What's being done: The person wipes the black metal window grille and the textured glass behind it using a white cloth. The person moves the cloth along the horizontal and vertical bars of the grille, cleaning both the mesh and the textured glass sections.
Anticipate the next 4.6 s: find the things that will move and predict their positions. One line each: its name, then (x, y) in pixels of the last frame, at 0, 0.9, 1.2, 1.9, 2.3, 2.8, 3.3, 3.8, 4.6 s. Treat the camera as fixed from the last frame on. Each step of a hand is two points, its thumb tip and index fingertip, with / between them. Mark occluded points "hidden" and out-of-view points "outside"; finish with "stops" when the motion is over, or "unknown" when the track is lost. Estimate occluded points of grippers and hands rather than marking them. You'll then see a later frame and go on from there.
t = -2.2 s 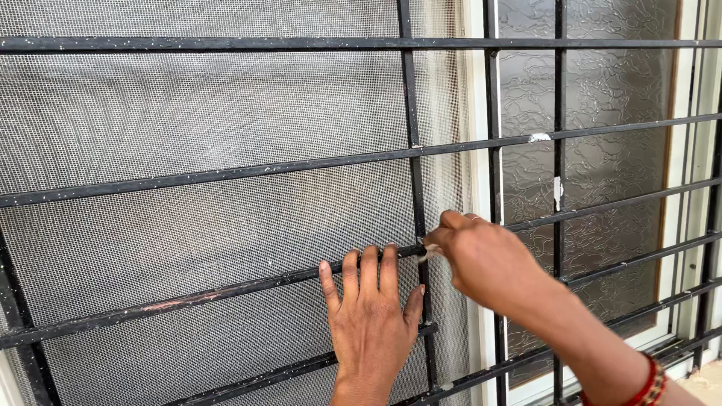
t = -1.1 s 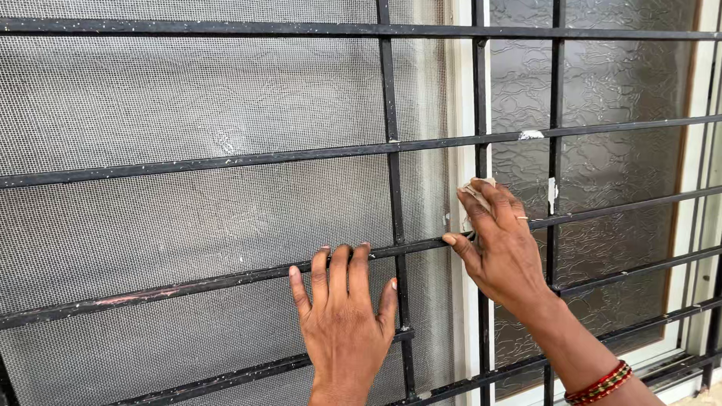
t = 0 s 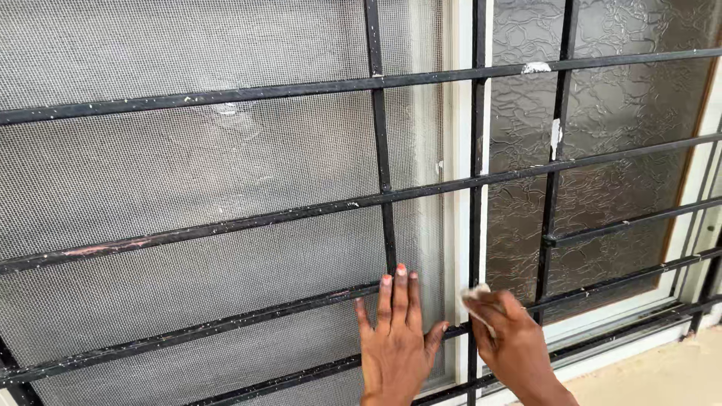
white cloth: (477, 301) (477, 335) (431, 277) (388, 324) (404, 346) (330, 290) (182, 334) (344, 300) (85, 368)
left hand: (446, 323)/(411, 278) (435, 370)/(406, 318) (383, 322)/(347, 280) (363, 313)/(338, 279) (362, 314)/(339, 281) (248, 327)/(215, 301) (184, 349)/(173, 325) (182, 358)/(170, 323) (72, 396)/(57, 351)
right hand: (473, 316)/(463, 296) (489, 345)/(470, 326) (440, 292)/(419, 274) (395, 339)/(377, 318) (413, 353)/(392, 333) (325, 299)/(319, 275) (171, 341)/(175, 323) (325, 287)/(338, 288) (74, 359)/(84, 346)

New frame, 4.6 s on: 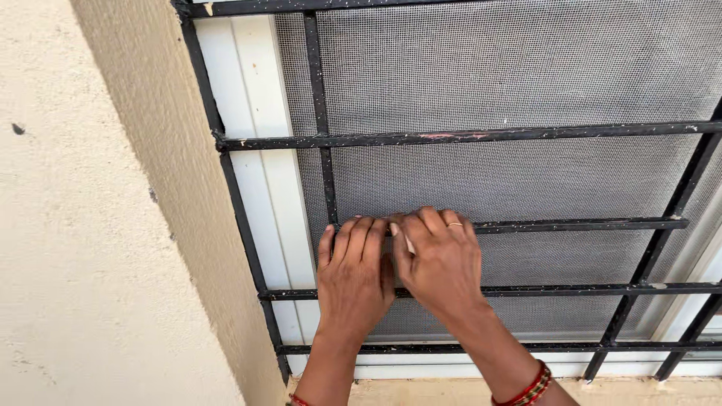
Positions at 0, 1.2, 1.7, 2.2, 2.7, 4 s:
white cloth: (405, 238) (336, 223) (322, 217) (341, 278) (336, 319) (441, 286)
left hand: (385, 258)/(381, 220) (347, 319)/(317, 277) (341, 317)/(320, 279) (341, 318)/(315, 277) (337, 326)/(308, 282) (391, 332)/(377, 285)
right hand: (399, 228)/(401, 220) (332, 245)/(328, 222) (333, 234)/(322, 222) (342, 313)/(332, 292) (335, 314)/(332, 305) (440, 290)/(429, 267)

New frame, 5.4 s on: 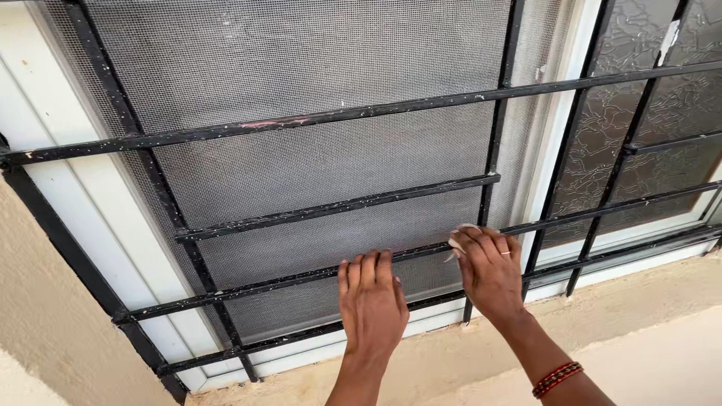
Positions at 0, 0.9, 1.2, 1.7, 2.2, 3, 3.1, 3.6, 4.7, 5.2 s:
white cloth: (458, 240) (502, 225) (557, 217) (581, 128) (556, 212) (539, 242) (541, 252) (555, 245) (489, 279) (517, 284)
left hand: (394, 278)/(384, 252) (460, 275)/(454, 238) (468, 274)/(455, 237) (484, 273)/(479, 230) (488, 271)/(481, 229) (488, 270)/(482, 229) (489, 271)/(483, 230) (485, 272)/(481, 230) (482, 272)/(481, 232) (472, 276)/(482, 231)
right hand: (454, 249)/(450, 232) (505, 249)/(496, 228) (562, 234)/(548, 220) (576, 136)/(570, 122) (547, 232)/(544, 212) (530, 257)/(540, 234) (530, 276)/(530, 250) (554, 258)/(544, 238) (487, 304)/(484, 284) (513, 292)/(506, 275)

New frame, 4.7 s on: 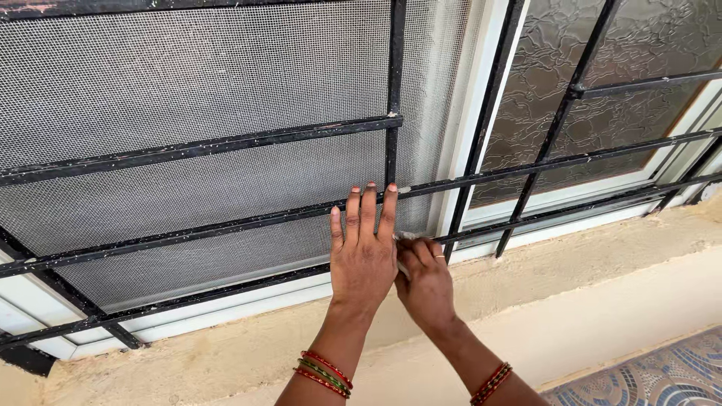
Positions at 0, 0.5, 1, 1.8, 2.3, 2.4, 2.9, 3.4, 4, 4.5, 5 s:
white cloth: (406, 240) (433, 247) (389, 225) (386, 276) (401, 290) (435, 281) (446, 250) (448, 263) (447, 272) (425, 253) (367, 258)
left hand: (392, 234)/(389, 188) (380, 239)/(391, 188) (331, 287)/(328, 247) (330, 286)/(327, 248) (332, 286)/(329, 249) (333, 286)/(328, 249) (338, 289)/(327, 250) stops
right hand: (401, 268)/(399, 246) (429, 256)/(422, 238) (393, 237)/(382, 216) (390, 284)/(380, 270) (413, 301)/(409, 281) (433, 283)/(435, 269) (425, 256)/(454, 236) (438, 265)/(451, 261) (441, 278)/(456, 269) (433, 258)/(432, 228) (377, 277)/(361, 242)

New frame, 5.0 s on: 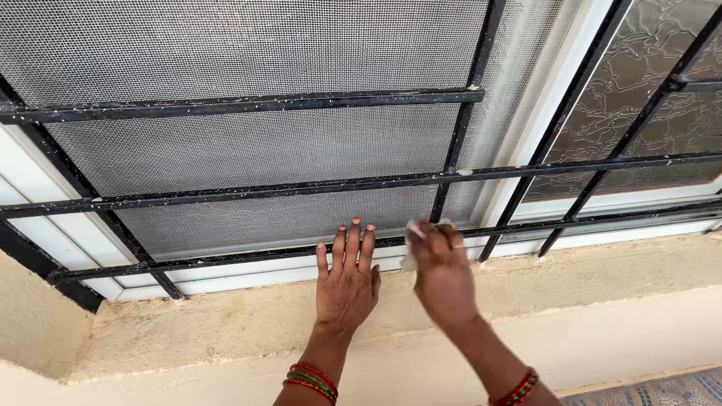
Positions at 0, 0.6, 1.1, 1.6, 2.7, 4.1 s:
white cloth: (414, 241) (382, 253) (287, 265) (331, 241) (315, 250) (138, 278)
left hand: (375, 269)/(367, 228) (351, 271)/(347, 232) (224, 290)/(196, 253) (222, 293)/(198, 255) (128, 321)/(97, 276) (136, 331)/(88, 274)
right hand: (421, 261)/(410, 224) (386, 264)/(379, 231) (289, 276)/(289, 241) (330, 247)/(325, 222) (314, 257)/(320, 232) (142, 294)/(141, 263)

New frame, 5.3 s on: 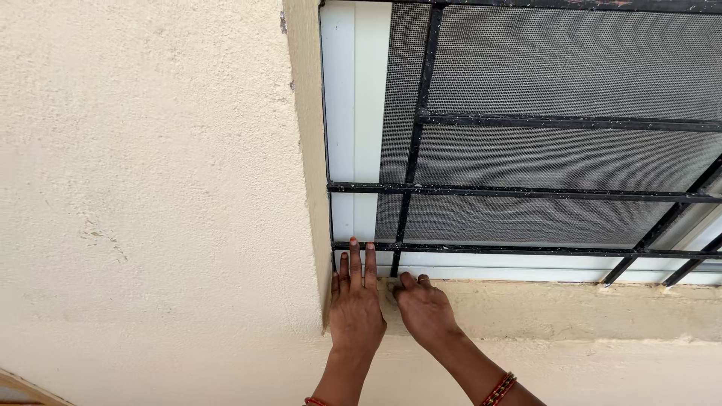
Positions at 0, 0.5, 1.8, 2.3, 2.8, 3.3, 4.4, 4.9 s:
white cloth: (394, 290) (368, 231) (355, 179) (410, 191) (531, 193) (529, 191) (681, 198) outside
left hand: (367, 300)/(366, 245) (372, 335)/(364, 282) (381, 320)/(349, 276) (391, 242)/(379, 195) (392, 238)/(385, 184) (478, 233)/(476, 183) (611, 239)/(630, 192) (626, 238)/(634, 188)
right hand: (414, 306)/(399, 293) (385, 254)/(368, 237) (373, 208)/(351, 175) (423, 207)/(412, 177) (541, 211)/(543, 185) (508, 207)/(522, 181) (683, 215)/(678, 192) outside

